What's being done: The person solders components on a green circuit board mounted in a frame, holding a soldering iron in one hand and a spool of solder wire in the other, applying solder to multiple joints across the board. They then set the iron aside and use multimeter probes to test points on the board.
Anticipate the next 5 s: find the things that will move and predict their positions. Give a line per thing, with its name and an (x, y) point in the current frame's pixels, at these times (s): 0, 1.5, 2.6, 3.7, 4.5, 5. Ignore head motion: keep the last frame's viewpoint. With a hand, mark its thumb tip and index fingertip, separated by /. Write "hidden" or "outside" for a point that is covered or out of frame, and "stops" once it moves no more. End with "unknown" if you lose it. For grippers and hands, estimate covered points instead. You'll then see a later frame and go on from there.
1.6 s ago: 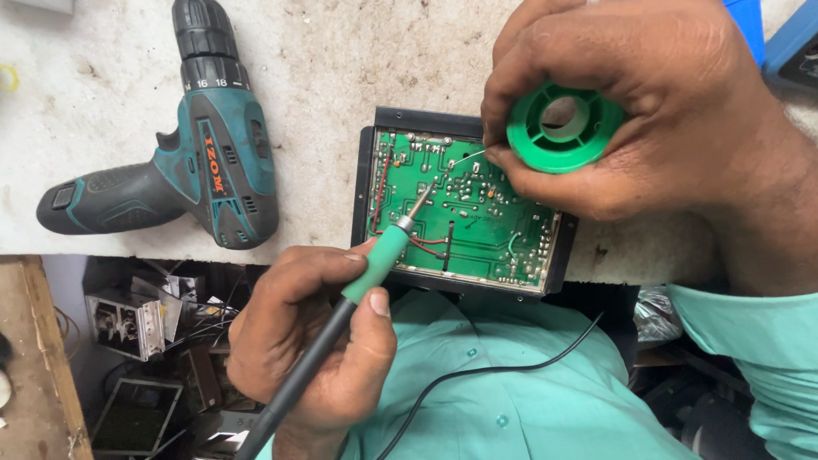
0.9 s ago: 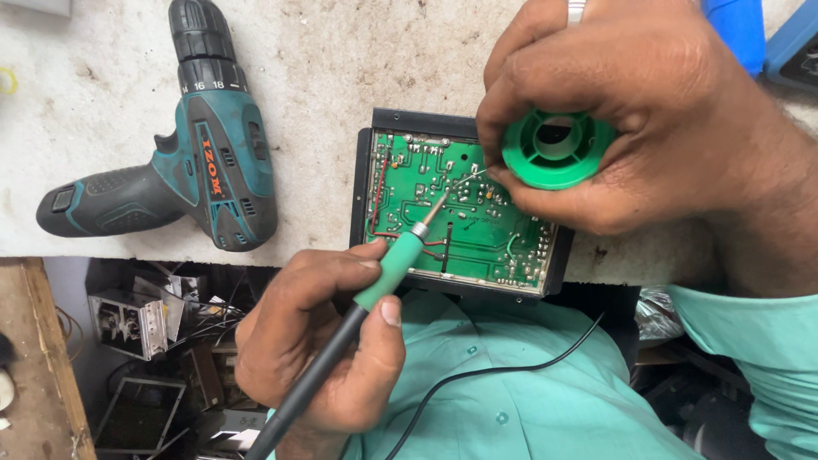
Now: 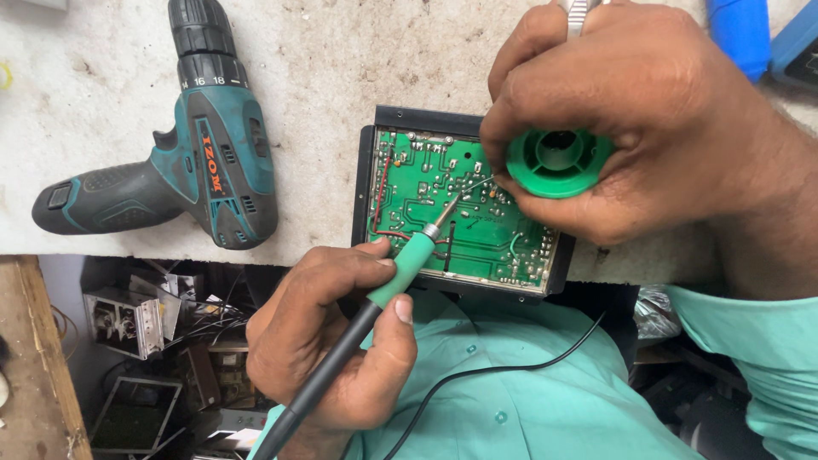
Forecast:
soldering iron with green grip and black handle: (374, 303) (364, 300) (372, 301) (363, 232) (377, 308) (393, 305)
green spool of solder wire: (559, 152) (553, 167) (573, 150) (563, 135) (630, 85) (616, 103)
left hand: (397, 298)/(377, 266) (389, 297)/(375, 271) (397, 304)/(378, 273) (429, 206)/(415, 194) (397, 310)/(383, 271) (413, 302)/(397, 263)
right hand: (524, 182)/(511, 150) (519, 187)/(502, 158) (525, 181)/(519, 153) (534, 214)/(492, 69) (578, 172)/(589, 95) (543, 167)/(584, 100)

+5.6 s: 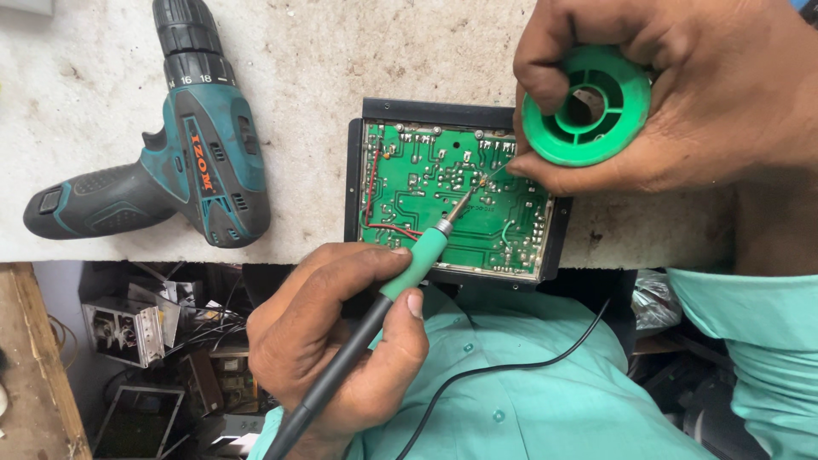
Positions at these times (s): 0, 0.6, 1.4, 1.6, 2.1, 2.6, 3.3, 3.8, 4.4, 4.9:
soldering iron with green grip and black handle: (386, 296) (384, 295) (364, 290) (372, 288) (383, 281) (383, 281) (394, 283) (426, 298) (350, 342) (351, 281)
green spool of solder wire: (585, 106) (577, 113) (592, 95) (593, 94) (581, 102) (583, 101) (572, 105) (580, 94) (589, 53) outside
left hand: (408, 293)/(393, 255) (407, 290)/(393, 251) (386, 285)/(373, 249) (393, 284)/(376, 250) (406, 277)/(390, 239) (401, 280)/(385, 243) (418, 275)/(396, 241) (444, 297)/(432, 255) (386, 316)/(339, 282) (375, 285)/(336, 249)
right hand: (524, 173)/(559, 111) (524, 174)/(555, 112) (525, 160)/(554, 91) (521, 157)/(551, 90) (518, 165)/(560, 106) (514, 162)/(555, 102) (513, 162)/(551, 102) (514, 155)/(552, 90) (532, 111)/(570, 46) (559, 28)/outside

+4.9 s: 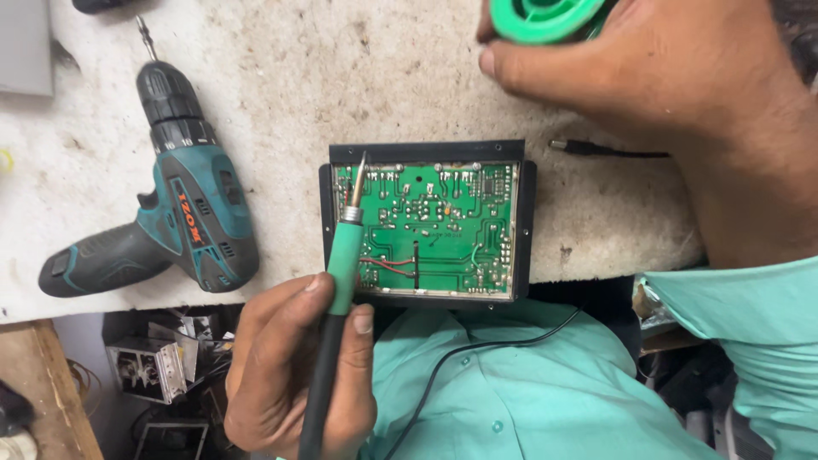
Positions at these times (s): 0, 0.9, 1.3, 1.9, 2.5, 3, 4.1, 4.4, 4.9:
soldering iron with green grip and black handle: (336, 314) (292, 264) (293, 255) (283, 228) (281, 228) (276, 204) (261, 160) (260, 149) (265, 151)
green spool of solder wire: (550, 8) (479, 136) (481, 139) (482, 138) (480, 143) (477, 147) (477, 158) stops
left hand: (361, 314)/(318, 286) (296, 272)/(295, 246) (295, 258)/(295, 237) (290, 223)/(293, 205) (288, 224)/(288, 205) (278, 209)/(297, 180) (260, 164)/(297, 143) (258, 152)/(302, 134) (266, 156)/(304, 132)
right hand: (502, 63)/(510, 31) (447, 168)/(460, 121) (453, 170)/(464, 122) (454, 172)/(466, 122) (453, 176)/(461, 129) (454, 174)/(459, 130) (458, 171)/(452, 137) (456, 172)/(453, 135) (458, 167)/(464, 136)

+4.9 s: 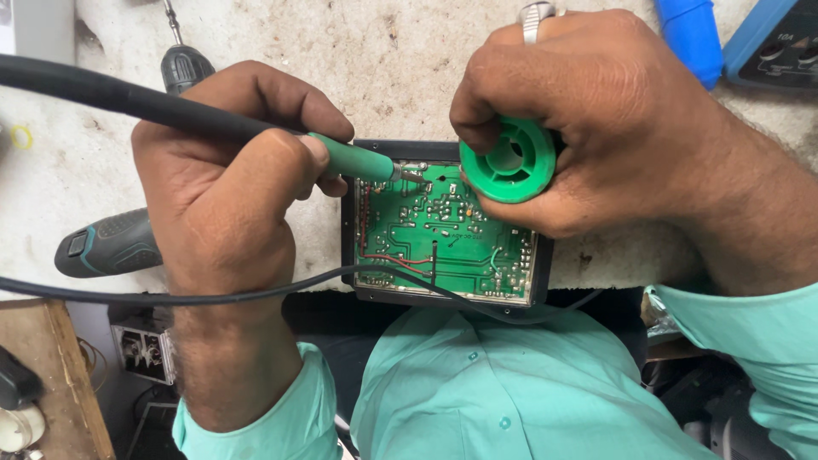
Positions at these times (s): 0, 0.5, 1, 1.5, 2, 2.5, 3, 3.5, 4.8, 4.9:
soldering iron with green grip and black handle: (294, 146) (303, 147) (302, 153) (304, 190) (311, 228) (324, 249) (331, 274) (304, 242) (279, 161) (277, 158)
left hand: (296, 151)/(333, 128) (306, 149)/(342, 130) (305, 156)/(337, 135) (310, 186)/(329, 165) (319, 224)/(324, 201) (333, 248)/(328, 221) (344, 269)/(334, 239) (309, 244)/(310, 224) (276, 158)/(314, 143) (274, 162)/(311, 147)

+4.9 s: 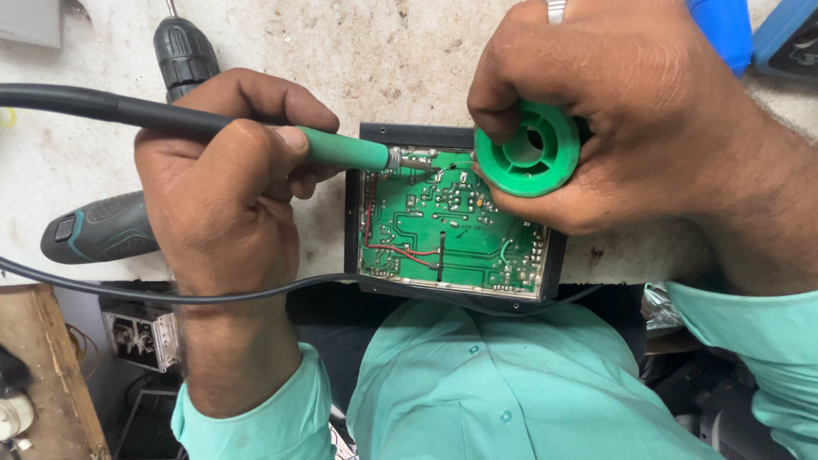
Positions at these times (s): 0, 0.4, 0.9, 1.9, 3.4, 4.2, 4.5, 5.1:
soldering iron with green grip and black handle: (280, 139) (283, 139) (283, 140) (284, 141) (272, 145) (306, 296) (300, 260) (339, 236)
green spool of solder wire: (527, 146) (527, 145) (527, 146) (528, 146) (528, 143) (584, 13) (546, 117) (550, 121)
left hand: (276, 143)/(315, 129) (281, 141)/(320, 125) (280, 143)/(317, 129) (284, 139)/(320, 130) (256, 138)/(294, 127) (324, 299)/(303, 261) (318, 250)/(318, 224) (354, 231)/(351, 213)
right hand: (496, 169)/(512, 133) (497, 170)/(512, 132) (497, 171)/(511, 132) (496, 167)/(514, 131) (495, 162)/(512, 126) (524, 78)/(559, 39) (514, 159)/(533, 102) (529, 158)/(537, 104)

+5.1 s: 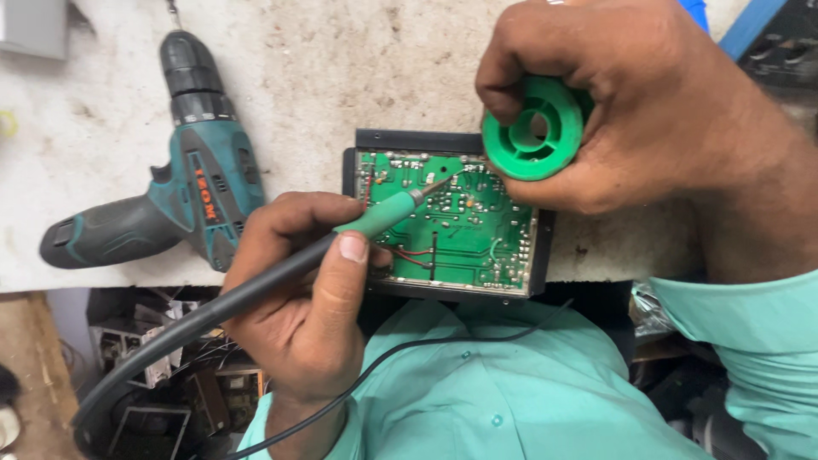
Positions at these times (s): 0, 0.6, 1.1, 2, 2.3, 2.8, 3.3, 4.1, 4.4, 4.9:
green spool of solder wire: (532, 129) (526, 142) (521, 154) (530, 131) (527, 132) (525, 136) (525, 137) (525, 137) hidden hidden
left hand: (349, 234)/(346, 217) (352, 231)/(350, 212) (349, 221)/(347, 205) (353, 222)/(349, 209) (354, 220)/(351, 207) (356, 219)/(351, 201) (355, 222)/(350, 204) (367, 221)/(359, 205) (362, 225)/(352, 200) (358, 225)/(349, 201)
right hand: (514, 163)/(519, 113) (503, 168)/(508, 126) (501, 174)/(503, 135) (511, 165)/(517, 113) (508, 165)/(512, 114) stops

